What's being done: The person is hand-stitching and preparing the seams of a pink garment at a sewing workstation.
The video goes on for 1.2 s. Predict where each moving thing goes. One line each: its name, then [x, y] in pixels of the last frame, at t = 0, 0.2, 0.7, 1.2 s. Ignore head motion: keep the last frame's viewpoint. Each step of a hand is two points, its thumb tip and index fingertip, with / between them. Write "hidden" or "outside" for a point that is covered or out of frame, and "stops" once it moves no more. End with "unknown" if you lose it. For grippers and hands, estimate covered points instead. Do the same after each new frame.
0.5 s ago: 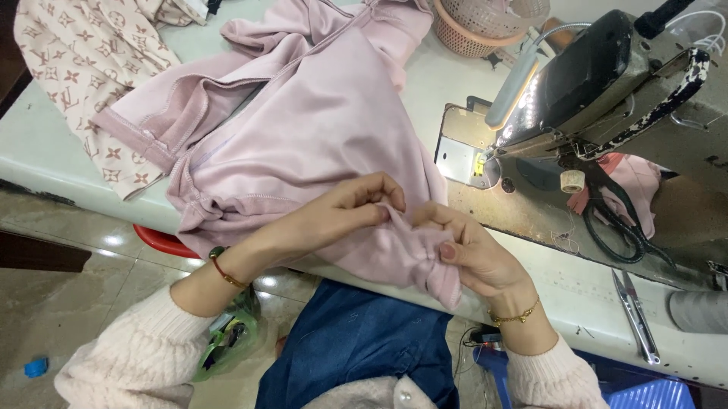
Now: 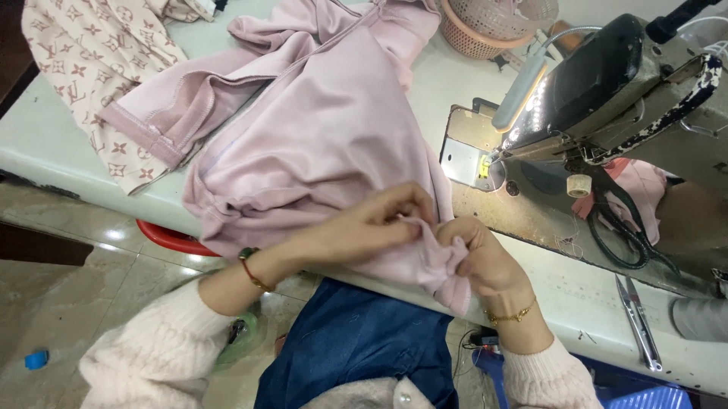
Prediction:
pink garment: [324, 148] [327, 150] [349, 150] [354, 154]
left hand: [416, 226]/[431, 216] [427, 231]/[437, 218] [316, 226]/[327, 223] [213, 158]/[187, 162]
right hand: [462, 268]/[447, 255] [458, 277]/[455, 264] [587, 214]/[557, 207] [660, 228]/[628, 222]

